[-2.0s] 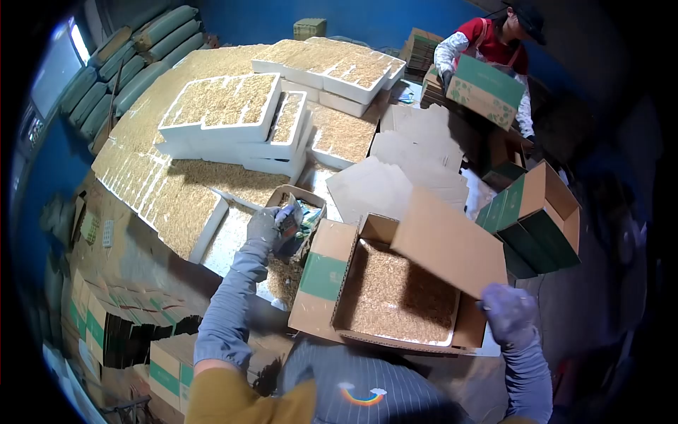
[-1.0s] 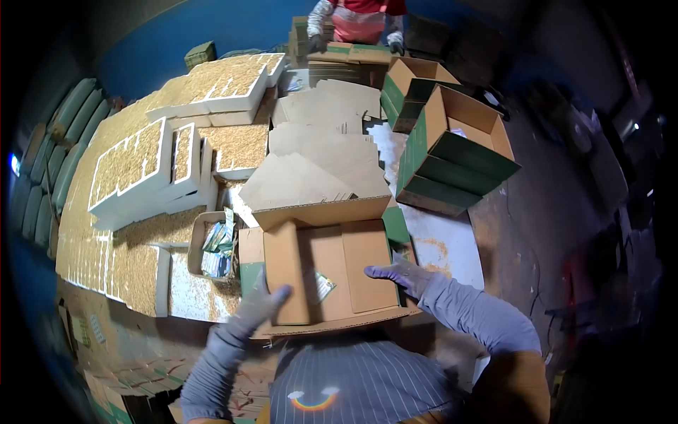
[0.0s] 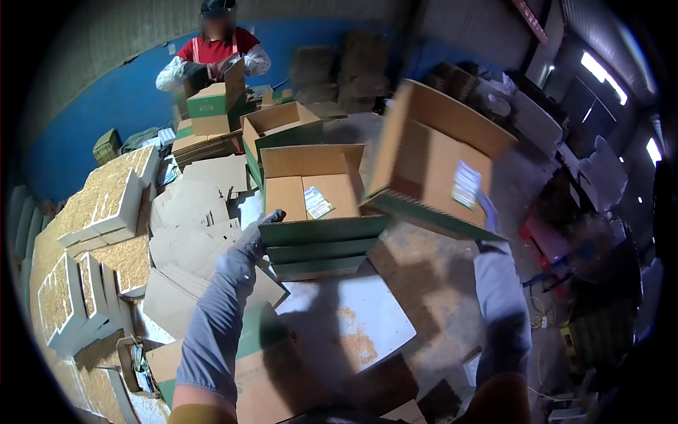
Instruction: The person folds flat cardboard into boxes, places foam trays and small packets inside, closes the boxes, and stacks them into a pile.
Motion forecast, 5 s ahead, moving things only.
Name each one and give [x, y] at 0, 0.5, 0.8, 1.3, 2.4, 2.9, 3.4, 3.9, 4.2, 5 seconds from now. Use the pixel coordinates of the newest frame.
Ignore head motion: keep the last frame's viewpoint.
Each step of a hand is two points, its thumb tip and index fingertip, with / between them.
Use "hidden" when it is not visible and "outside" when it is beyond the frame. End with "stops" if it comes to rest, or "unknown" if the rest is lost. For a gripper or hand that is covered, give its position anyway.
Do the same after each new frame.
green and brown cardboard box: [436, 164] [318, 179] [319, 172] stops
green and brown cardboard box: [254, 366] [254, 366] [254, 366] [244, 372] [220, 384] [218, 385] [242, 368] [245, 370] [248, 357] [295, 354]
foam tray with husks: [64, 295] [64, 295] [64, 295] [64, 295] [64, 295] [64, 295] [64, 295] [73, 308] [81, 311] [201, 386]
left hand: [278, 211]/[279, 216] [255, 246]/[251, 231] [223, 297]/[213, 274] [230, 409]/[206, 374] [174, 384]/[174, 372] outside/[172, 421] [94, 332]/[83, 328] [65, 327]/[75, 349] [63, 338]/[71, 332] [146, 400]/[133, 369]
right hand: [481, 190]/[468, 186] [342, 176]/[357, 142] [383, 116]/[371, 107] [296, 347]/[297, 325] outside/[219, 416] [223, 374]/[229, 331] [226, 327]/[232, 328] [220, 328]/[223, 334] [232, 318]/[233, 314] [204, 318]/[211, 323]

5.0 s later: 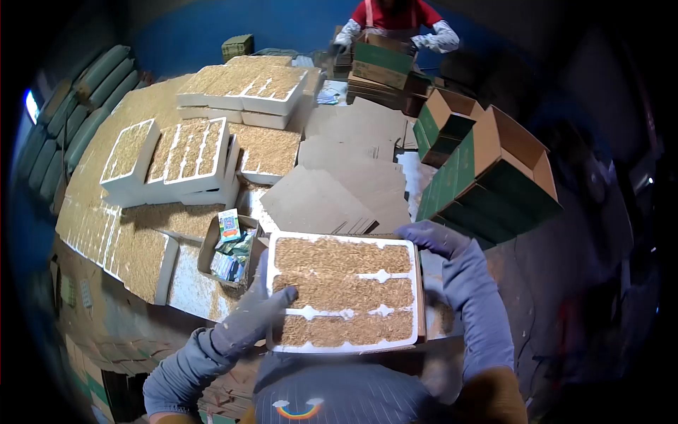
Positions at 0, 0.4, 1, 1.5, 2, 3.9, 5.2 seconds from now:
green and brown cardboard box: [418, 297] [343, 297] [340, 296] [333, 292] [342, 294] [522, 151] [522, 151]
green and brown cardboard box: [264, 280] [264, 280] [264, 280] hidden hidden [367, 300] [367, 315]
plain cardboard sheet: [376, 196] [366, 193] [417, 181] [321, 292] [343, 301] hidden hidden
left hand: [299, 288]/[274, 249] [294, 295]/[273, 250] [222, 228]/[224, 225] [254, 294]/[247, 278] [300, 320]/[300, 307] [353, 269]/[352, 240] [349, 328]/[392, 304]
right hand: [399, 229]/[392, 237] [358, 208]/[362, 206] [468, 197]/[463, 197] [378, 337]/[373, 333] [427, 269]/[427, 250] [486, 272]/[490, 251] [396, 321]/[412, 317]

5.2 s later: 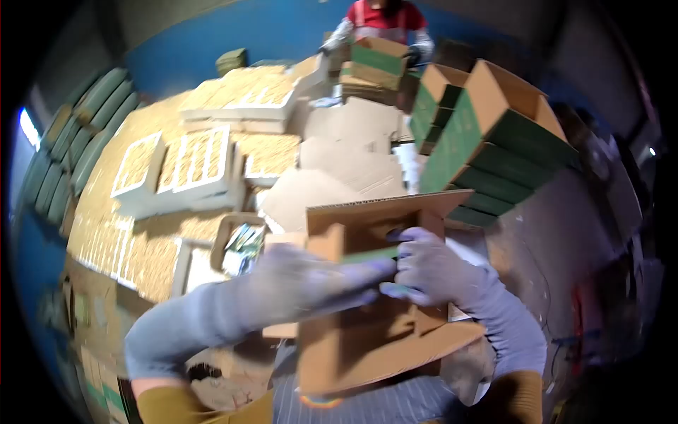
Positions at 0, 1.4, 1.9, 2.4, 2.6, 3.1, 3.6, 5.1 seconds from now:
green and brown cardboard box: [371, 291] [391, 284] [391, 280] [373, 284] [373, 309] [358, 292] [366, 281] [351, 278]
foam tray with husks: [203, 159] [207, 161] [215, 178] [363, 177] [365, 228] [357, 283] [358, 285] hidden
plain cardboard sheet: hidden hidden hidden hidden hidden [377, 184] [352, 178] [350, 283]
left hand: [346, 288]/[383, 259] [203, 173]/[194, 202] [190, 188]/[180, 206] [274, 175]/[294, 175] [298, 226]/[306, 211] [296, 277]/[281, 245] [232, 241]/[226, 239] [295, 286]/[294, 261]
right hand: [397, 289]/[412, 284] [426, 237]/[417, 233] [427, 234]/[418, 231] [410, 203]/[404, 198] [402, 208]/[396, 203] [383, 185]/[378, 194] [384, 179]/[383, 177] [395, 271]/[397, 268]

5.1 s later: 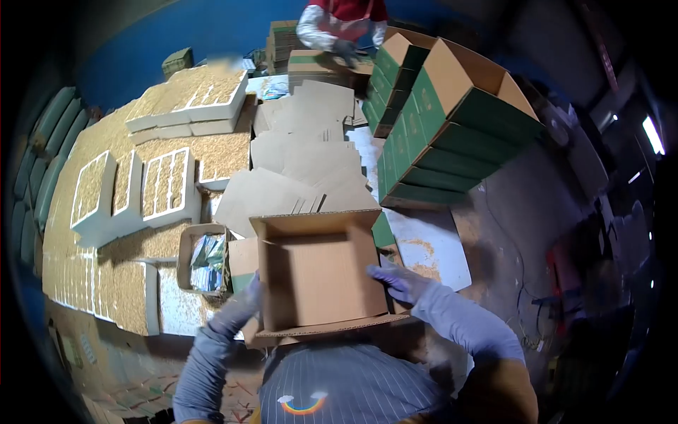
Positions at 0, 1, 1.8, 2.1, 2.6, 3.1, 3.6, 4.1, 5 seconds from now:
green and brown cardboard box: [323, 276] [559, 112] [486, 76] stops
green and brown cardboard box: [242, 270] [242, 270] [323, 278] [316, 277] [286, 285] [313, 283] [319, 283] [335, 282] [321, 273]
left hand: [267, 293]/[262, 267] [426, 99]/[425, 94] [343, 264]/[329, 236] [325, 321]/[321, 276] [244, 243]/[249, 244] [260, 278]/[264, 264] [303, 292]/[348, 278] [306, 315]/[298, 248] [159, 190]/[151, 216]
right hand: [368, 264]/[369, 258] [590, 155]/[577, 145] [407, 256]/[402, 253] [425, 242]/[415, 234] [372, 255]/[377, 225] [374, 237]/[372, 216] [325, 325]/[328, 311] [384, 256]/[390, 210] [384, 217]/[375, 221]

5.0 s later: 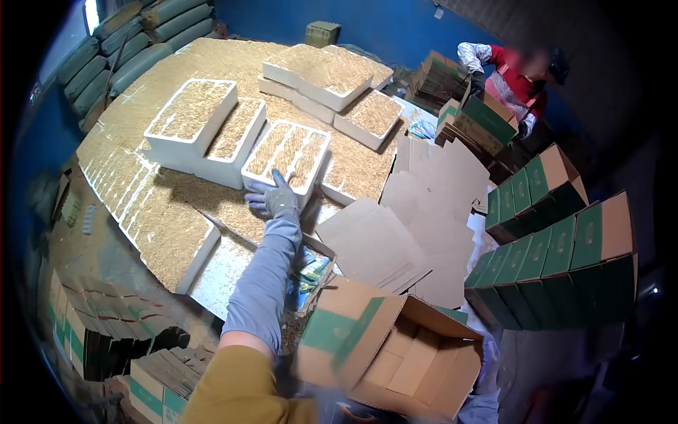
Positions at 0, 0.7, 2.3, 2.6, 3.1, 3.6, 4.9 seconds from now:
green and brown cardboard box: [411, 355] [415, 350] [402, 357] [402, 357] [405, 358] [392, 355] [631, 232]
foam tray with husks: [286, 157] [478, 267] [394, 359] [394, 359] hidden hidden hidden
plain cardboard sheet: [434, 233] hidden [462, 257] [536, 254] [412, 370] [403, 359] hidden
small printed packet: hidden hidden [289, 263] [405, 324] hidden hidden hidden
left hand: [276, 165]/[248, 182] [435, 248]/[424, 232] [290, 259]/[278, 263] [379, 337]/[378, 325] [373, 367]/[381, 356] [357, 343]/[348, 322] [586, 246]/[585, 224]
right hand: [485, 335]/[473, 331] [489, 297]/[483, 290] [486, 290]/[491, 289] [533, 312]/[541, 297] [433, 404]/[428, 395] [429, 366]/[436, 347] [610, 268]/[608, 260]

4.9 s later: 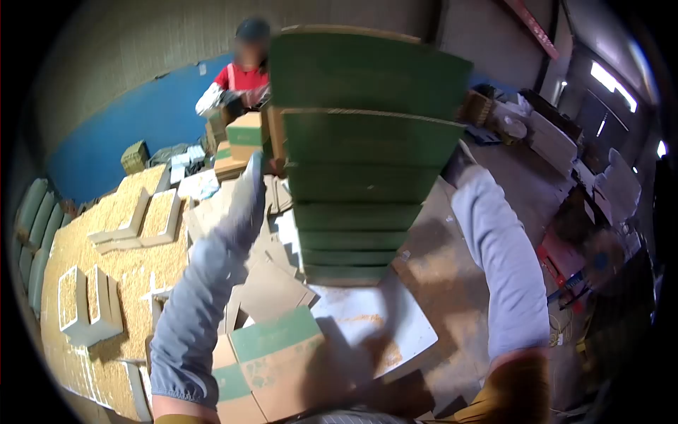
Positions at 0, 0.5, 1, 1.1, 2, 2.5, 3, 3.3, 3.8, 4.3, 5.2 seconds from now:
green and brown cardboard box: [270, 366] [242, 371] [149, 399] [158, 400] [177, 399] [231, 383] [223, 382] [216, 382] [233, 381] [312, 374] [236, 382]
foam tray with husks: [132, 337] [132, 337] [132, 337] [132, 337] [132, 337] [132, 337] [148, 331] [143, 331] [134, 338] [218, 381] [233, 385]
left hand: [273, 170]/[268, 152] [291, 370]/[272, 340] [178, 378]/[184, 370] [171, 378]/[180, 365] [189, 375]/[171, 343] [201, 368]/[197, 362] [145, 342]/[145, 359] [132, 341]/[119, 344] [99, 362]/[111, 354] [169, 393]/[173, 368] [155, 361]/[152, 361]
right hand: [419, 126]/[413, 121] [339, 345]/[346, 325] [256, 360]/[241, 335] [264, 367]/[253, 349] [281, 359]/[280, 319] [291, 311]/[287, 311] [278, 324]/[278, 326] [270, 329]/[271, 329] [269, 310]/[266, 308] [267, 316]/[264, 310] [200, 292]/[210, 289]

